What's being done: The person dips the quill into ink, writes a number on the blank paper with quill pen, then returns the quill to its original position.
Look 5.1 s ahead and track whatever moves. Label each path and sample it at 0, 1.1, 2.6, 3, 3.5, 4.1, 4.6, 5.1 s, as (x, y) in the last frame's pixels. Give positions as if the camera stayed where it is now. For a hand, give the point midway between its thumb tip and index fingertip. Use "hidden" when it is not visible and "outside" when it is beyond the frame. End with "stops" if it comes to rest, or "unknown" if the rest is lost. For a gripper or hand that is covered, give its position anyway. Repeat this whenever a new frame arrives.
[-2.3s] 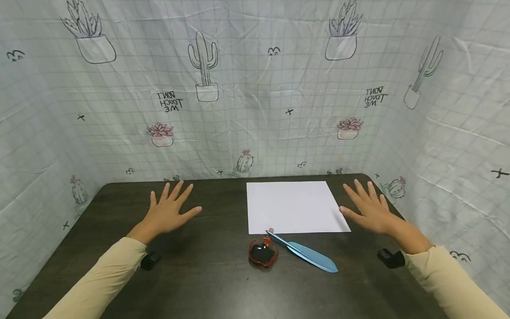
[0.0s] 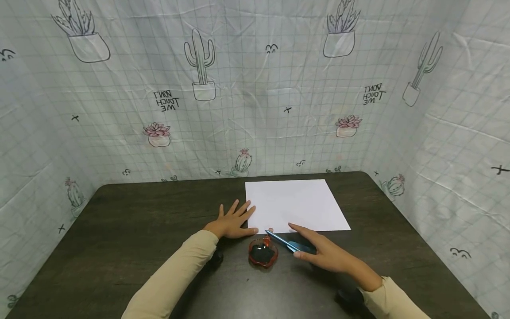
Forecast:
blue feather quill pen: (301, 249) (303, 255) (300, 248) (299, 239) (305, 227) (317, 219) (314, 225) (303, 229)
right hand: (299, 237) (286, 239) (292, 220) (294, 219) (295, 218) (295, 219) (292, 228) (283, 240)

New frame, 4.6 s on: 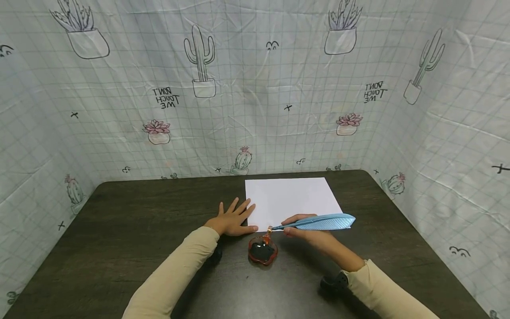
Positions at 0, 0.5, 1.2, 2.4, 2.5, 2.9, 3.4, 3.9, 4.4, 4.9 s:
blue feather quill pen: (314, 223) (303, 228) (293, 231) (288, 231) (288, 230) (292, 233) (286, 230) stops
right hand: (292, 226) (283, 238) (280, 244) (273, 240) (274, 239) (277, 244) (271, 239) (274, 243) (271, 238) (272, 238)

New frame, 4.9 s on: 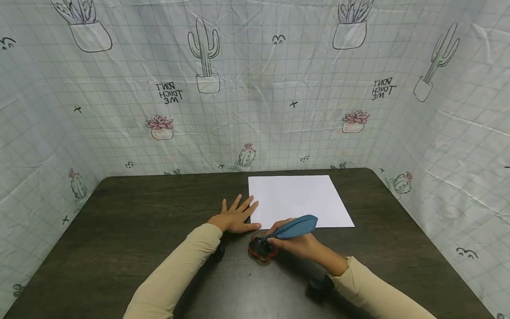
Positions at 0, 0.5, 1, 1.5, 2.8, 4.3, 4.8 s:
blue feather quill pen: (290, 229) (291, 234) (303, 211) (320, 187) (325, 186) (322, 195) (327, 200)
right hand: (275, 237) (277, 245) (284, 214) (301, 188) (313, 187) (307, 198) (311, 204)

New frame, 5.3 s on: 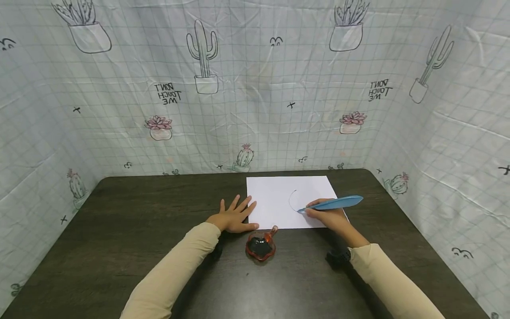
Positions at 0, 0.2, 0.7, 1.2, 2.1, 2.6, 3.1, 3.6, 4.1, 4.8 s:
blue feather quill pen: (331, 205) (334, 205) (339, 203) (335, 200) (324, 201) (320, 203) (319, 204) (318, 203) (324, 197) (324, 201)
right hand: (314, 208) (317, 208) (323, 204) (320, 200) (309, 201) (305, 203) (304, 204) (304, 204) (306, 193) (301, 196)

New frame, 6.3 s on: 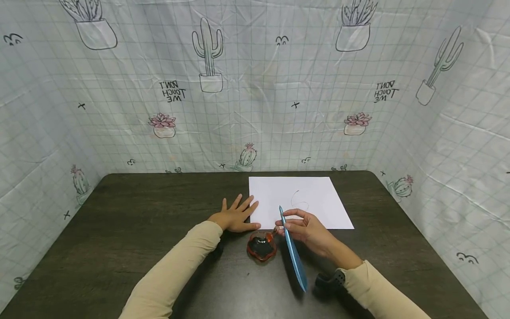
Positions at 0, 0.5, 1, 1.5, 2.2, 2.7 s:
blue feather quill pen: (292, 250) (297, 250) (305, 255) stops
right hand: (291, 220) (292, 227) (293, 239) (293, 241) (292, 241) (293, 230)

